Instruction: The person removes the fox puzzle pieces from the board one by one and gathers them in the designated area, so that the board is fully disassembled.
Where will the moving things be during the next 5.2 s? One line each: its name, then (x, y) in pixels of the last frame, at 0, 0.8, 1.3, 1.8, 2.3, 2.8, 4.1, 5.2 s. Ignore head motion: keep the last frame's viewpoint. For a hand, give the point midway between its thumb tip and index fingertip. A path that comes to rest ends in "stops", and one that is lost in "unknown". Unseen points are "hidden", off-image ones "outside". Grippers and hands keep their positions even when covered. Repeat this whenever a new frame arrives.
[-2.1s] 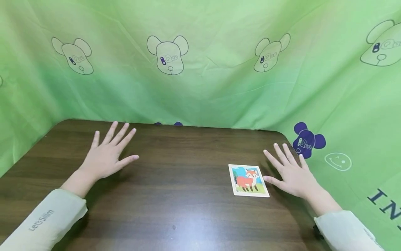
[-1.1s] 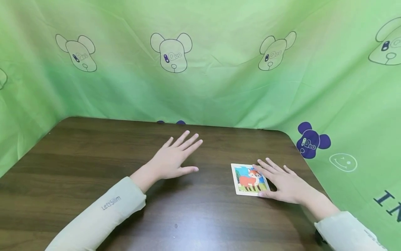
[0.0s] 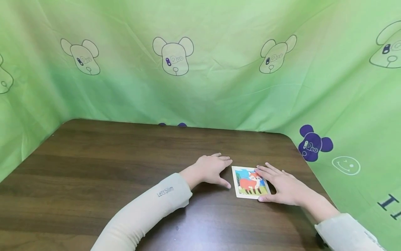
wooden fox puzzle board: (251, 183) (245, 182) (239, 180) (226, 178) (215, 175) (202, 176) (188, 181) (187, 181)
left hand: (242, 174) (240, 180) (234, 178) (223, 175) (212, 173) (199, 174) (185, 178) (186, 176)
right hand: (266, 184) (260, 182) (253, 180) (241, 178) (230, 174) (216, 175) (196, 174) (190, 172)

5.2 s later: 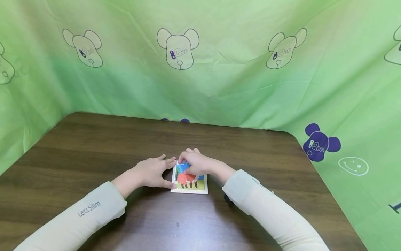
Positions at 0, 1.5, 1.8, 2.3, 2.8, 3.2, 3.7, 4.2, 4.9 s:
blue and green corner puzzle piece: (182, 167) (183, 167) (185, 166) (198, 163) (214, 162) (215, 162) (216, 162) (216, 163) hidden
right hand: (193, 169) (193, 163) (194, 162) (207, 160) (222, 158) (225, 159) (227, 157) (224, 155) (201, 167)

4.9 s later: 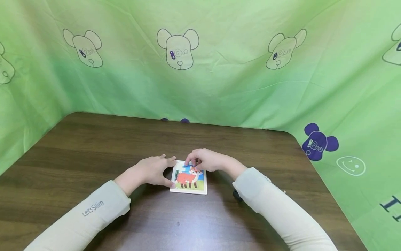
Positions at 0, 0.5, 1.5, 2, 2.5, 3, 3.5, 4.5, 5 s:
blue sky edge puzzle piece: (189, 167) (189, 167) (188, 167) (188, 167) (188, 167) (188, 166) (194, 164) (220, 158) (229, 160)
right hand: (201, 168) (200, 169) (199, 170) (198, 170) (197, 170) (198, 168) (204, 166) (229, 159) (238, 160)

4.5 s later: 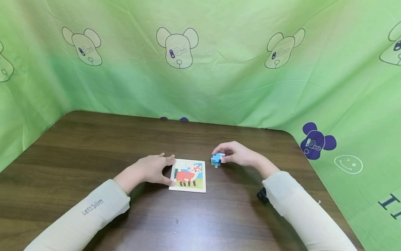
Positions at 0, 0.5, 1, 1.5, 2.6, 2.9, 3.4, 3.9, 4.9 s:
blue sky edge puzzle piece: (219, 157) (227, 159) (228, 162) (229, 162) hidden hidden hidden hidden hidden
right hand: (228, 158) (237, 159) (238, 162) (240, 161) (208, 168) (207, 169) (206, 170) (207, 169) (211, 169)

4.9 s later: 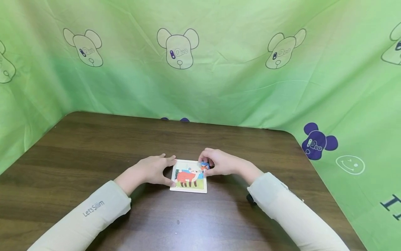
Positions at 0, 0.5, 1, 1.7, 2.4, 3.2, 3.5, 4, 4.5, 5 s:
fox head corner puzzle piece: (205, 167) (214, 167) (226, 169) (243, 166) (247, 165) stops
right hand: (212, 169) (222, 170) (233, 171) (250, 169) (254, 167) (245, 160) (226, 160) (201, 169) (196, 174) (196, 174)

